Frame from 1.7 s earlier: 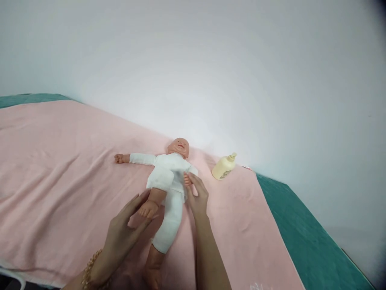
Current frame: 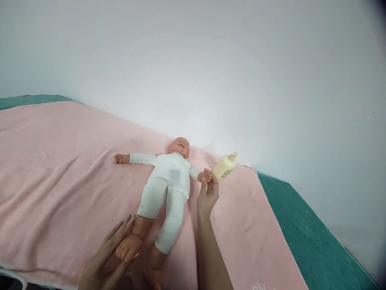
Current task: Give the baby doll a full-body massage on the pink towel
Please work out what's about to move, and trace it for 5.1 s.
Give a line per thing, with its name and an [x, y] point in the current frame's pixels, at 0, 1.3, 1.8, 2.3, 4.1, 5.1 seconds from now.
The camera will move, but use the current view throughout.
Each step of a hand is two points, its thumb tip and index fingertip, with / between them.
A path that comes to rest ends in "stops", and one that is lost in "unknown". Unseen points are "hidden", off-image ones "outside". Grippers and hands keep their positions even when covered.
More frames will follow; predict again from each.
right hand: [206, 178]/[209, 172] [221, 184]/[219, 183] [220, 182]/[219, 181] [181, 187]/[178, 178] [196, 183]/[200, 174] [216, 180]/[219, 177]

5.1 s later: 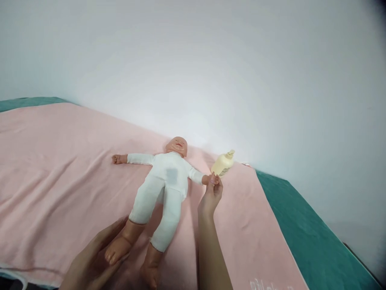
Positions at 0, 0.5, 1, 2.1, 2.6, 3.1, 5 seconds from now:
right hand: [213, 178]/[216, 175] [218, 183]/[215, 184] [192, 182]/[195, 172] [217, 181]/[216, 179] [217, 184]/[216, 181] [199, 179]/[202, 171] [197, 252]/[207, 233]

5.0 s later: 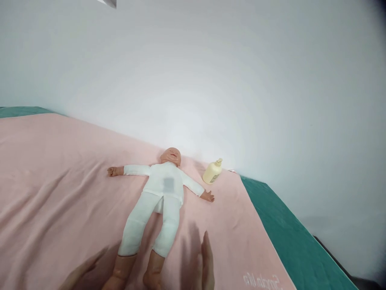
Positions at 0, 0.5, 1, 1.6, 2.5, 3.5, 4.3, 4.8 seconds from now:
right hand: [197, 253]/[204, 234] [145, 288]/[160, 262] [158, 271]/[164, 254] [180, 223]/[180, 207] [166, 278]/[168, 259] [182, 239]/[188, 220] [176, 233]/[180, 215] [160, 277]/[166, 259]

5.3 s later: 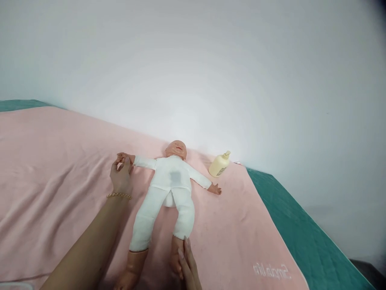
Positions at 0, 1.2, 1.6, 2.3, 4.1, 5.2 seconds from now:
right hand: [176, 271]/[178, 253] [192, 222]/[196, 201] [185, 270]/[183, 248] [194, 257]/[192, 235] [181, 277]/[177, 260] [192, 211]/[195, 193]

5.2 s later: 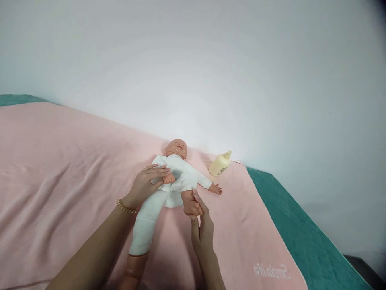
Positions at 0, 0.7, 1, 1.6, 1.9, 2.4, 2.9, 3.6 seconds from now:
left hand: [166, 178]/[170, 174] [125, 159]/[124, 156] [122, 160]/[121, 158] [146, 161]/[143, 154] [166, 177]/[170, 172] [161, 171]/[161, 164] [122, 159]/[120, 157] [146, 161]/[142, 154]
right hand: [193, 213]/[196, 194] [182, 272]/[181, 254] [182, 277]/[180, 259] [195, 242]/[194, 222] [193, 214]/[192, 199] [193, 222]/[191, 207] [184, 268]/[183, 251] [193, 253]/[196, 229]

